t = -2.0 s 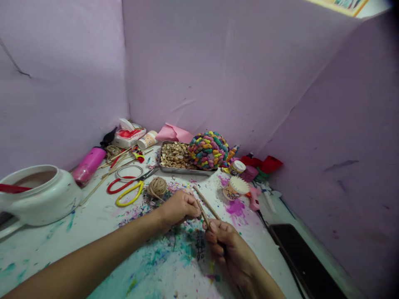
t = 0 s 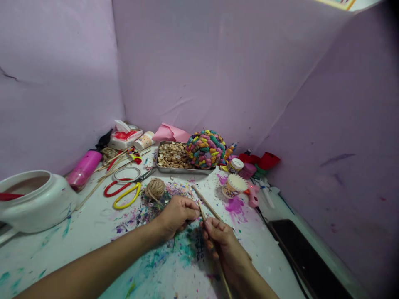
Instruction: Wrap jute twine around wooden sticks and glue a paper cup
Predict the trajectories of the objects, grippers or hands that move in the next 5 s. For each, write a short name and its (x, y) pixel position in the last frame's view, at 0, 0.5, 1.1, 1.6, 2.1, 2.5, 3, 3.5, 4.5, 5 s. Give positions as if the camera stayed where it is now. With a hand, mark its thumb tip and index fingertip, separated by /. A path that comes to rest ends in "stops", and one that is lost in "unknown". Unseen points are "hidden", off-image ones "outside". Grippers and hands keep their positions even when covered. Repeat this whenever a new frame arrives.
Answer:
wooden stick: (214, 248) (215, 246) (208, 243) (205, 229) (212, 247) (212, 249) (211, 249) (211, 244) (205, 231) (209, 243)

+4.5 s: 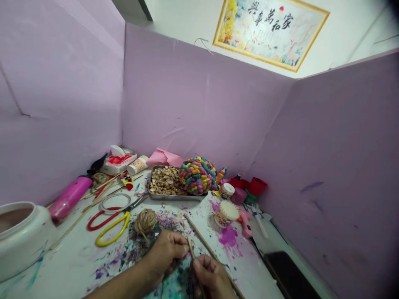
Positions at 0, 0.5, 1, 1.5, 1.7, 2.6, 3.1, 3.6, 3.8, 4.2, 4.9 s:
wooden stick: (198, 271) (201, 286) (203, 293) stops

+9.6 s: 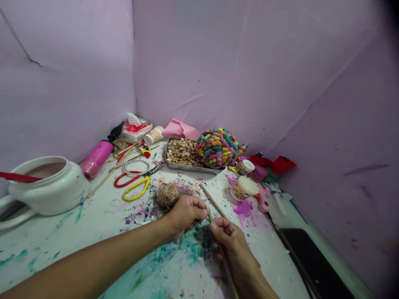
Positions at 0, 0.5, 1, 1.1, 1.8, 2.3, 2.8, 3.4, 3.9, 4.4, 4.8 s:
right hand: (208, 223)/(212, 229) (212, 221)/(212, 234) (212, 220)/(207, 226) (209, 223)/(209, 225) (212, 222)/(213, 235) (208, 224)/(208, 229) (211, 221)/(212, 236) (210, 221)/(206, 230) (211, 220)/(212, 233) (211, 220)/(209, 233) (211, 221)/(210, 213)

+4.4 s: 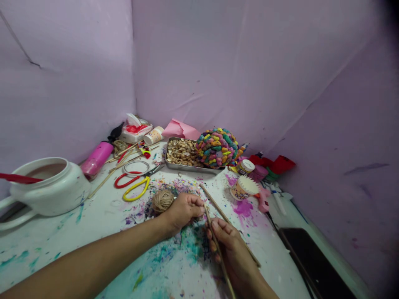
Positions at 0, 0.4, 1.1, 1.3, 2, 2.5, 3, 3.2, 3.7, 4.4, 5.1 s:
wooden stick: (219, 249) (225, 253) (222, 256) (223, 255) (217, 238) (222, 246) (218, 234) (217, 233) (221, 247) (226, 255) (226, 259)
left hand: (209, 210)/(204, 212) (211, 213)/(207, 219) (195, 179)/(199, 176) (212, 209)/(219, 201) (210, 216)/(209, 213) (217, 215)/(210, 217) (216, 211)/(210, 218) (215, 210)/(210, 218) (217, 210)/(207, 213) (215, 215)/(211, 217) (210, 216)/(211, 223)
right hand: (210, 220)/(209, 233) (211, 220)/(210, 213) (209, 221)/(207, 215) (208, 221)/(206, 214) (209, 219)/(207, 213) (215, 218)/(218, 215) (217, 215)/(218, 224) (218, 217)/(217, 226) (207, 224)/(211, 227) (212, 223)/(214, 229) (213, 224)/(214, 242)

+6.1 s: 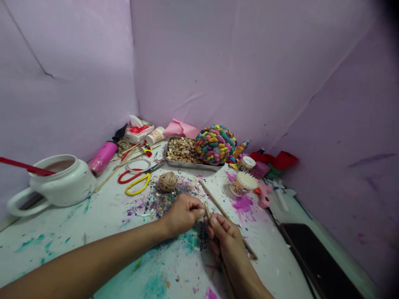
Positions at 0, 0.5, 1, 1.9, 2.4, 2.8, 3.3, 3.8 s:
left hand: (204, 213)/(205, 221) (209, 209)/(206, 214) (207, 207)/(201, 210) stops
right hand: (208, 214)/(211, 232) (212, 216)/(209, 225) (203, 219)/(207, 223) (208, 215)/(204, 226) (205, 216)/(209, 225) (206, 217)/(208, 229) (206, 216)/(203, 228) (205, 217)/(208, 225)

